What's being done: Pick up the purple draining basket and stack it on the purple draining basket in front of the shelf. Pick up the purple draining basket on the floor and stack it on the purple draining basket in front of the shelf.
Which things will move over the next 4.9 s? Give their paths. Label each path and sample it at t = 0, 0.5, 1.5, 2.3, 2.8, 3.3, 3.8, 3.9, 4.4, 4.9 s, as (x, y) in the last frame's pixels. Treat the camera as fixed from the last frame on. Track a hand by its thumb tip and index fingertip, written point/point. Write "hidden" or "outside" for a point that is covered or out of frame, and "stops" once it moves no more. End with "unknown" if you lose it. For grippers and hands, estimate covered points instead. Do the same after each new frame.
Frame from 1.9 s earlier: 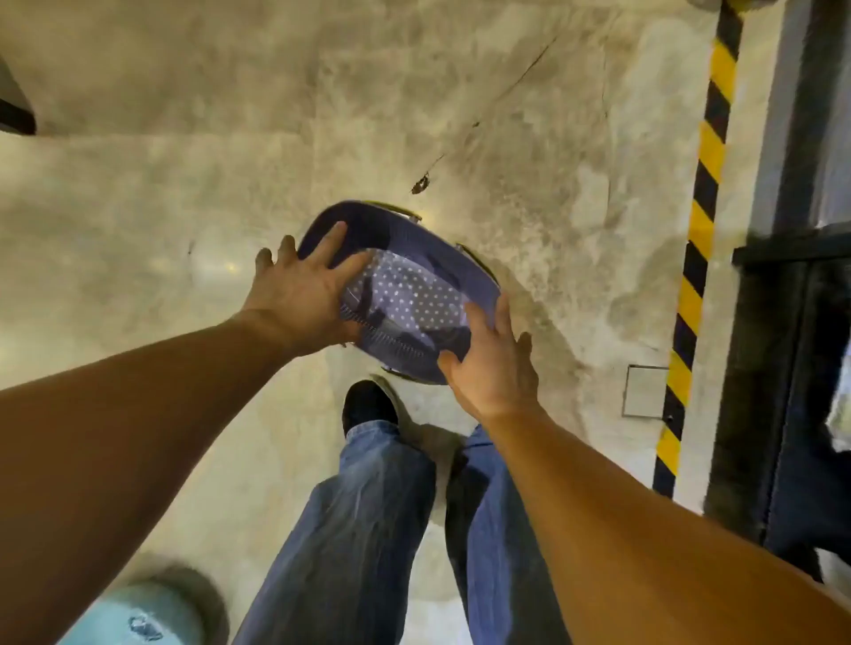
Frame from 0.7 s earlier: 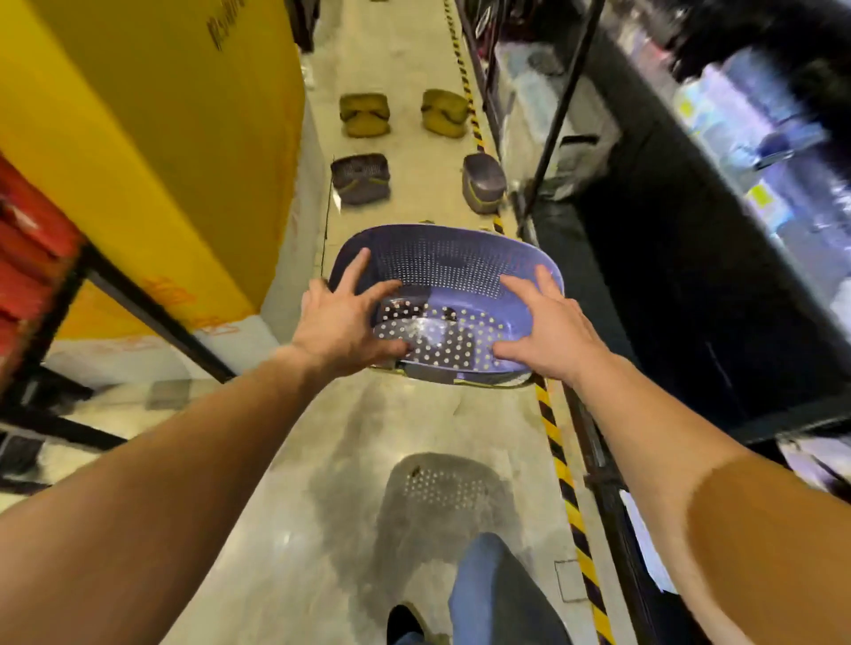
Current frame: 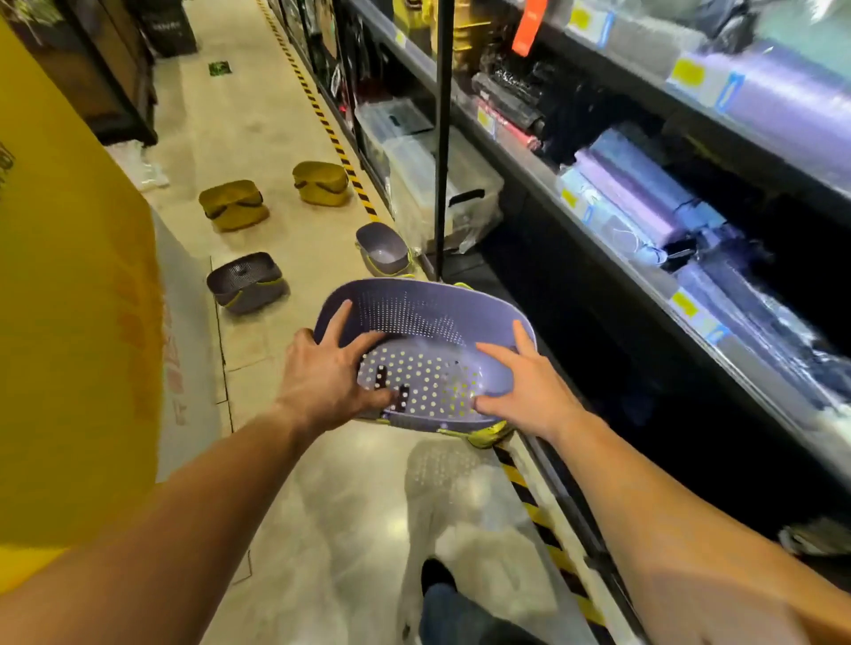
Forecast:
purple draining basket: (425, 354) (472, 291) (476, 387) (467, 383) stops
left hand: (399, 387)/(382, 324) (435, 320)/(448, 283) (454, 397)/(465, 375) (447, 363)/(456, 342) (378, 222)/(378, 194) (229, 125)/(217, 96) (144, 108)/(129, 87) (136, 108)/(119, 89) (160, 161)/(147, 152) (223, 259)/(211, 253)
right hand: (476, 403)/(478, 340) (473, 335)/(505, 305) (472, 418)/(496, 400) (473, 375)/(492, 358) (430, 227)/(449, 201) (283, 122)/(290, 88) (185, 90)/(185, 56) (176, 87)/(176, 57) (203, 139)/(202, 128) (245, 239)/(245, 233)

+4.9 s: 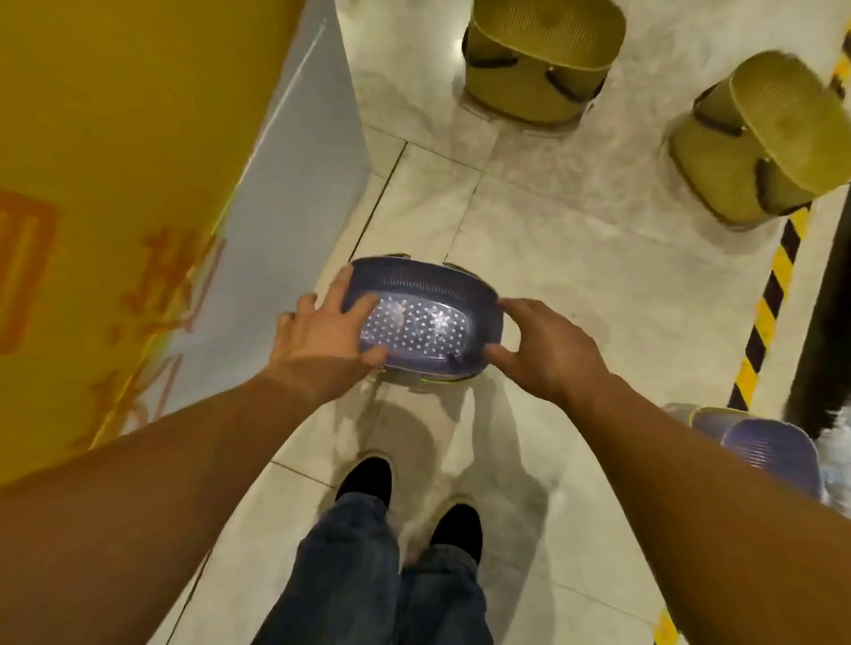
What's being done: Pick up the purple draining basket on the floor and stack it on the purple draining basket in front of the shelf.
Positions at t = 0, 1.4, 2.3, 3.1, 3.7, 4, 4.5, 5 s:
purple draining basket: (420, 319) (779, 26) hidden hidden hidden outside outside outside
left hand: (382, 344)/(370, 291) (657, 109)/outside unknown
right hand: (479, 342)/(498, 292) outside unknown

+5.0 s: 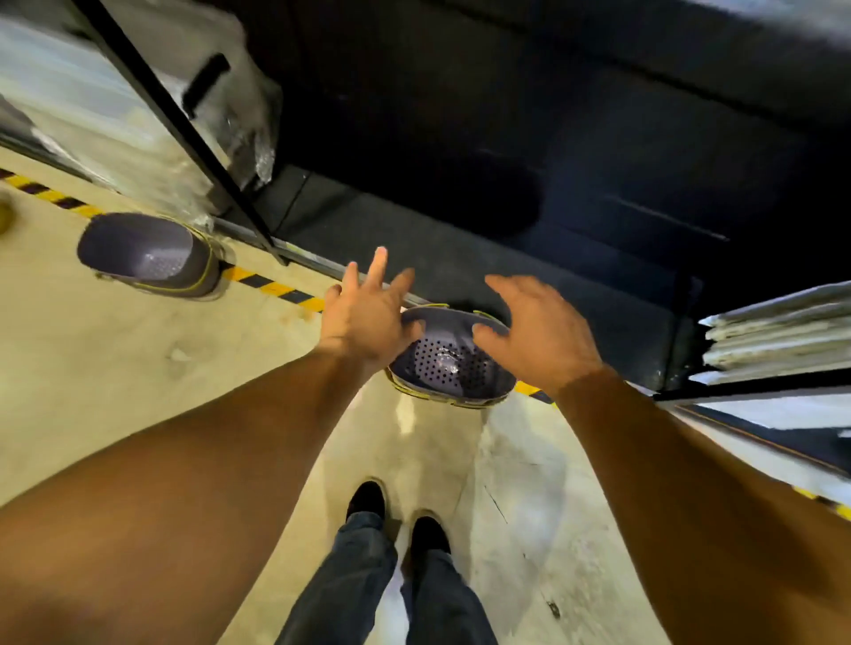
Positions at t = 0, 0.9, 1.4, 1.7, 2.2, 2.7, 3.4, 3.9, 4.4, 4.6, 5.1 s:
purple draining basket: (149, 253) (149, 253) (149, 253) (149, 253) (149, 253) (149, 253) (161, 254) (100, 216) outside outside outside

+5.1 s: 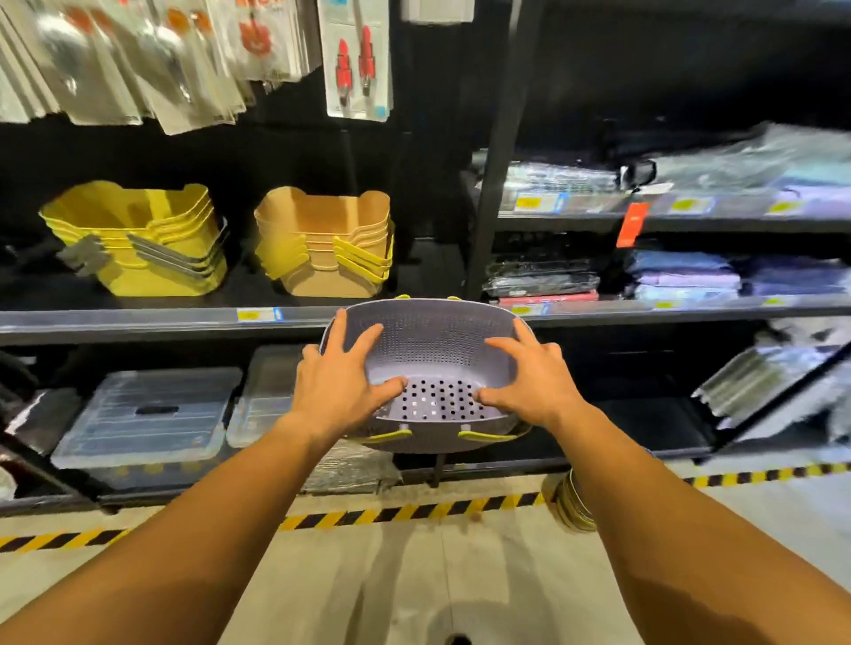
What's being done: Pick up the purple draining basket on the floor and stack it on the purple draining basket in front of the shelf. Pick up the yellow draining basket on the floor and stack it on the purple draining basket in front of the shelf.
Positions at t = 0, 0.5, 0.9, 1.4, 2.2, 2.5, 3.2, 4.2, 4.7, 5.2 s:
purple draining basket: (428, 374) (639, 421) (784, 432) (796, 421) (678, 439) (657, 447) (640, 464) (667, 468) (667, 468) hidden
left hand: (410, 380)/(385, 325) (625, 415)/(599, 360) (767, 430)/(725, 377) (784, 428)/(744, 391) (666, 463)/(648, 431) (644, 476)/(626, 447) (637, 491)/(618, 463) (678, 466)/(646, 438) (757, 454)/(701, 426) outside
right hand: (481, 396)/(490, 343) (688, 461)/(700, 416) (847, 463)/(844, 418) (847, 432)/(834, 400) (701, 442)/(693, 423) (678, 452)/(670, 429) (655, 467)/(647, 442) (690, 460)/(676, 435) (762, 440)/(710, 402) (773, 633)/(668, 577)

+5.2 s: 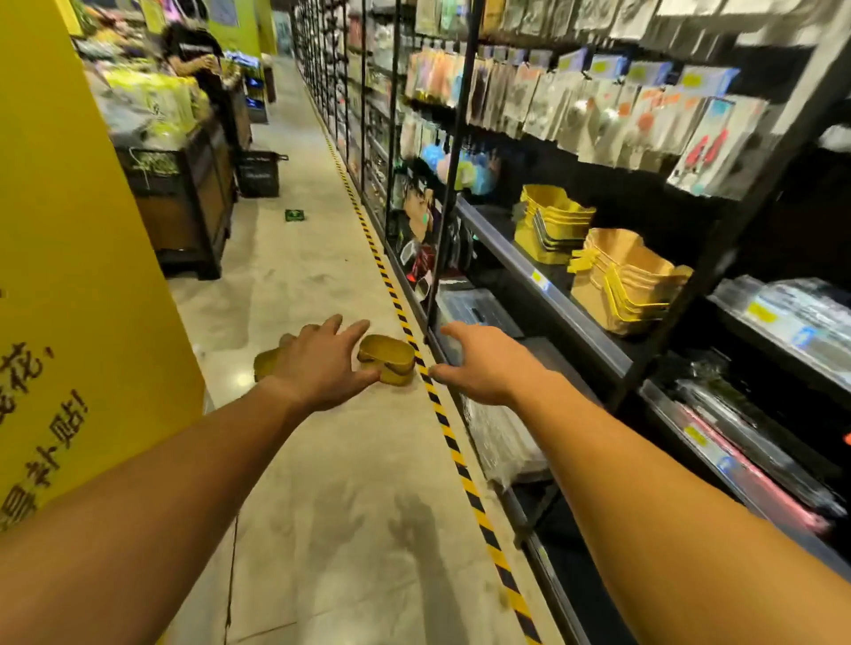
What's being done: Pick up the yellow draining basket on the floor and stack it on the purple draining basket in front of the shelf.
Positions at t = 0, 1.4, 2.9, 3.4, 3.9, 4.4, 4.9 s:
yellow draining basket: (267, 364) (267, 364) (289, 357) (288, 281) (292, 207) (346, 195) (458, 244)
left hand: (376, 361)/(362, 311) (273, 267)/(262, 254) (282, 368)/(274, 356) (281, 290)/(271, 276) (282, 215)/(273, 197) (346, 211)/(351, 190) (467, 269)/(491, 241)
right hand: (419, 363)/(432, 323) (291, 259)/(295, 248) (304, 361)/(304, 349) (309, 287)/(312, 274) (315, 223)/(322, 205) (374, 225)/(397, 211) (490, 298)/(534, 289)

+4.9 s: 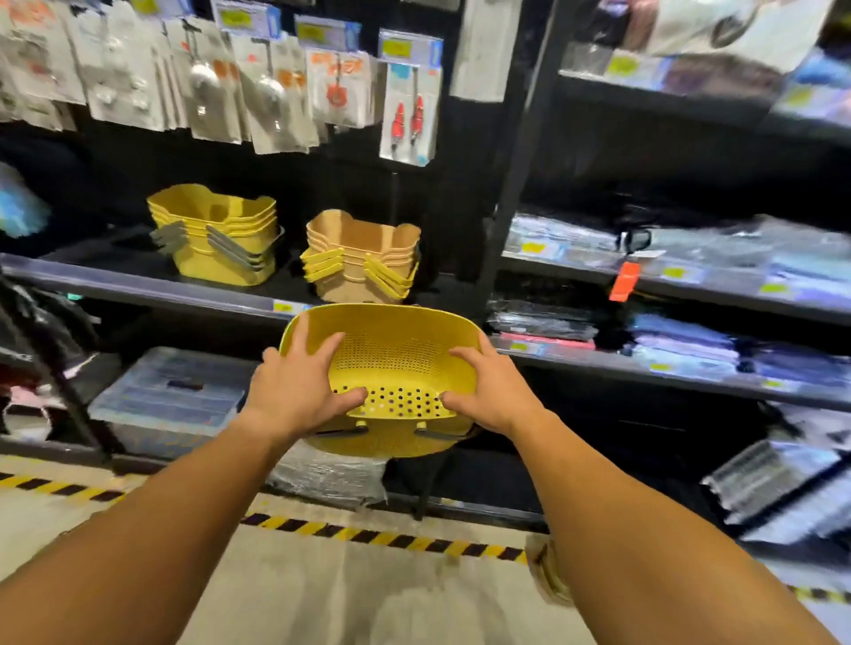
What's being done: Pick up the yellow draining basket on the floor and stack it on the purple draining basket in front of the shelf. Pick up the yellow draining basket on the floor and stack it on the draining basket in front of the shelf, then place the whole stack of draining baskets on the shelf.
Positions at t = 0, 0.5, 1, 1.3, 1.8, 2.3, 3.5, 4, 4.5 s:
yellow draining basket: (386, 379) (695, 436) (759, 462) (717, 476) (658, 517) (640, 530) (836, 526) hidden hidden
left hand: (369, 389)/(343, 327) (683, 445)/(641, 382) (746, 472)/(702, 433) (709, 492)/(672, 460) (647, 544)/(624, 499) (633, 553)/(610, 511) (596, 437)/(558, 393) (405, 495)/(337, 453) (150, 506)/(76, 482)
right hand: (439, 399)/(448, 348) (737, 468)/(741, 418) (795, 488)/(797, 446) (744, 496)/(743, 459) (674, 536)/(670, 504) (661, 560)/(657, 523) (665, 417)/(621, 380) (443, 475)/(391, 407) (225, 440)/(192, 390)

